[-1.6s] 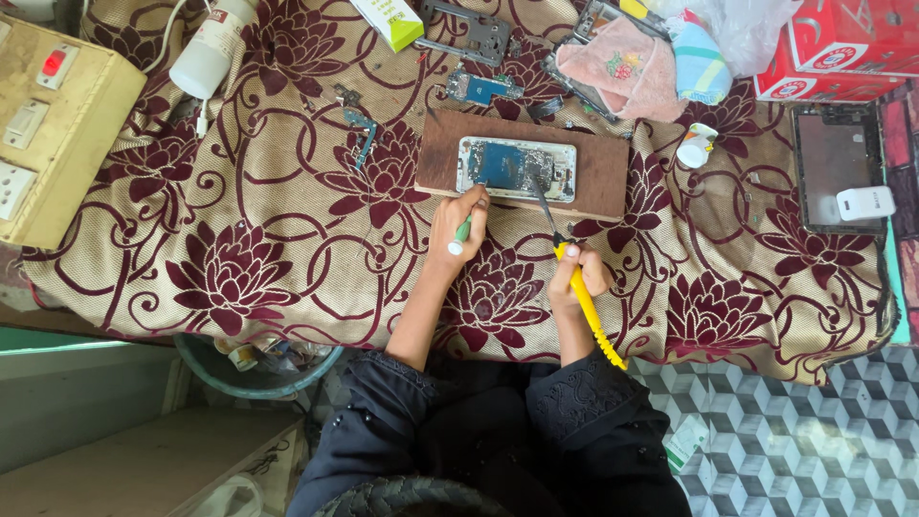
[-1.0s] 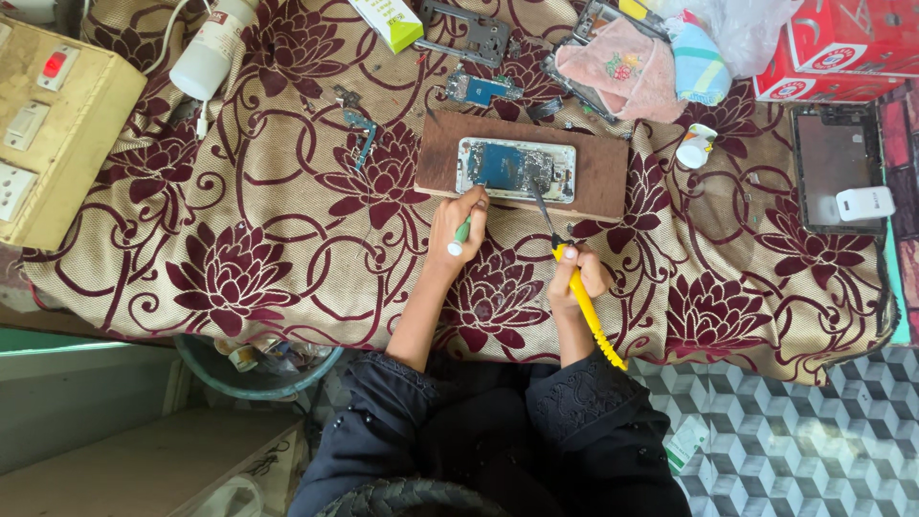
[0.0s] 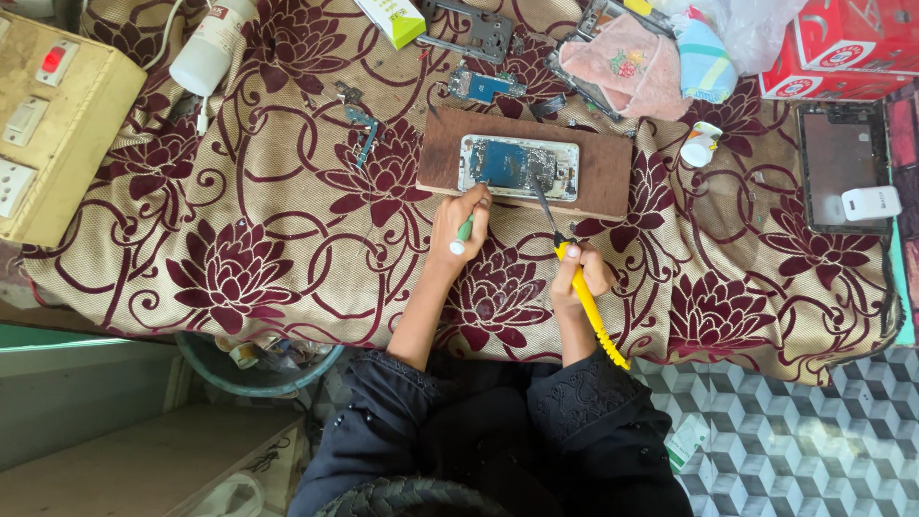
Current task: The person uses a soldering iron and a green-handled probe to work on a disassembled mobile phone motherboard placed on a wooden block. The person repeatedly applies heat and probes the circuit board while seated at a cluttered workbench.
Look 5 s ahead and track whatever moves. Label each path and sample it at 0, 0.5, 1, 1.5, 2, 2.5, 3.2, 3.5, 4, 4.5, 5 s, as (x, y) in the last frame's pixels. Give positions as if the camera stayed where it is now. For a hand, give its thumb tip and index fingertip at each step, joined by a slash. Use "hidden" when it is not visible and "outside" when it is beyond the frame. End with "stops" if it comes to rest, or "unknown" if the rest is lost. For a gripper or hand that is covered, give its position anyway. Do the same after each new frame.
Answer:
left hand: (479, 205)/(483, 208) (487, 193)/(486, 205) stops

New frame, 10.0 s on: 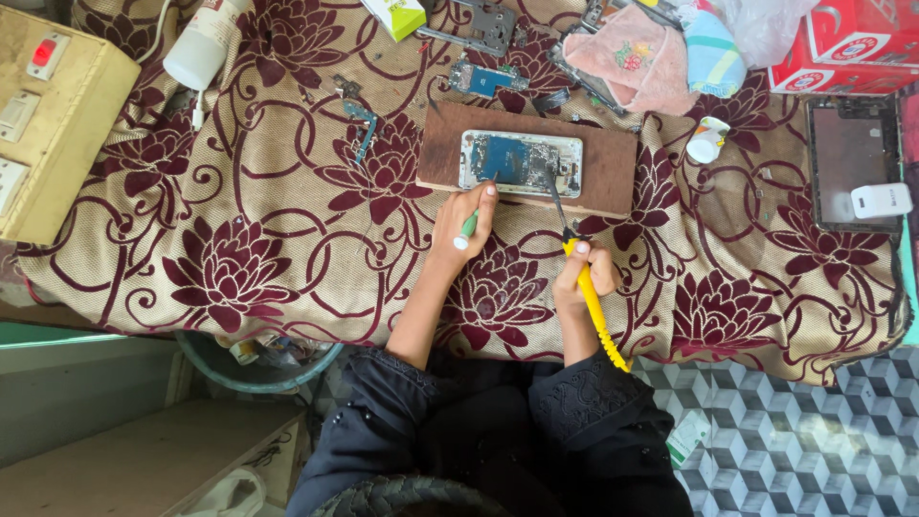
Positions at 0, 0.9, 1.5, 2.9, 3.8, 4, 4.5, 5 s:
yellow-handled soldering iron: (582, 271) (613, 248) (592, 254) stops
right hand: (585, 242)/(582, 261) (614, 215)/(606, 232) (595, 225)/(587, 244) (598, 225)/(590, 247) (591, 221)/(584, 242) stops

